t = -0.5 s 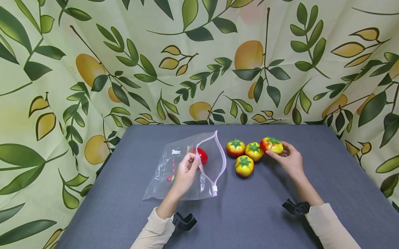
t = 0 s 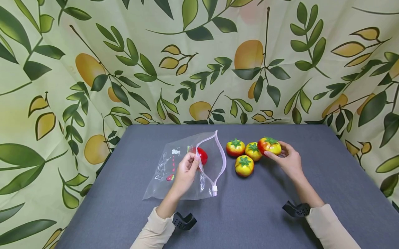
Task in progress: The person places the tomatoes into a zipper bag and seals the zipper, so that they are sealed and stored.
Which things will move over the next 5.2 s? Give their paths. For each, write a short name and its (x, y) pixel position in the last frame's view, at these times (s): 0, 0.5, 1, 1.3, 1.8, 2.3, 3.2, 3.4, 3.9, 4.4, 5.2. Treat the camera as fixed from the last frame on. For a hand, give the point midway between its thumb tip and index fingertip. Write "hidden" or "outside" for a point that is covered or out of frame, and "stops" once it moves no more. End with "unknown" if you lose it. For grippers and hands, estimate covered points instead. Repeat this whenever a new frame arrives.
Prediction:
red and yellow tomato: (269, 147) (267, 146) (263, 147) (260, 147) (255, 150) (249, 153) (241, 157) (239, 159) (234, 161) (229, 162) (214, 163)
right hand: (277, 147) (274, 147) (270, 147) (267, 148) (261, 150) (255, 153) (247, 157) (245, 158) (239, 161) (234, 162) (228, 167)

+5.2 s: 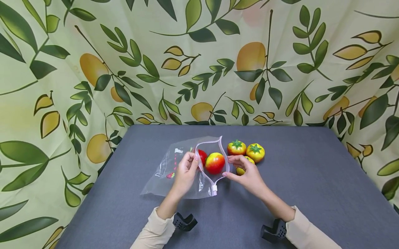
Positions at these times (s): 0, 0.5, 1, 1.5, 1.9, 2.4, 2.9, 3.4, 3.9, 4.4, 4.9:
red and yellow tomato: (215, 163) (206, 163) (176, 165) stops
mostly red tomato: (199, 158) (196, 158) (196, 165) stops
right hand: (229, 168) (231, 168) (229, 167) (237, 167) (244, 165) (248, 165) (253, 164) (251, 165) (248, 167) stops

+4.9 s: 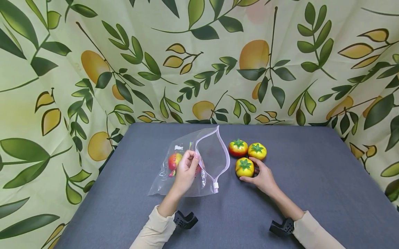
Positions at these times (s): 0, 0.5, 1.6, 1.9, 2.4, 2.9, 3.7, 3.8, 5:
red and yellow tomato: (245, 168) (245, 167) (246, 166) (246, 165) (246, 163) (245, 162) (243, 159) (244, 159) (239, 157)
right hand: (248, 169) (249, 168) (250, 167) (250, 165) (249, 164) (249, 162) (247, 160) (247, 159) (243, 158)

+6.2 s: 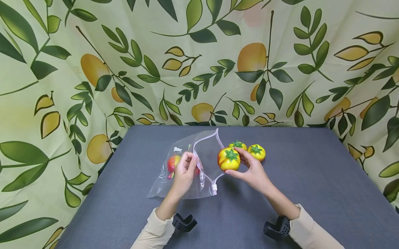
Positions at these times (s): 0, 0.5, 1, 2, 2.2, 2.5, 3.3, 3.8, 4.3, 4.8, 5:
red and yellow tomato: (229, 160) (214, 164) (206, 164) stops
right hand: (233, 161) (231, 159) (234, 162) (245, 161) (246, 160) (248, 159) (257, 155) (261, 155) (265, 154) stops

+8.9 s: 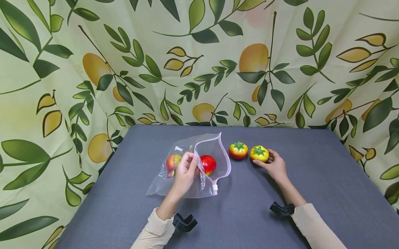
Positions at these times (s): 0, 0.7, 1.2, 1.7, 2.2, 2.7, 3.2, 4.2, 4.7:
mostly yellow tomato: (259, 155) (259, 154) (259, 153) (258, 153) (257, 153) (257, 153) (255, 152) (250, 154) (247, 154)
right hand: (266, 156) (265, 156) (266, 155) (265, 154) (264, 154) (263, 154) (262, 153) (256, 155) (252, 156)

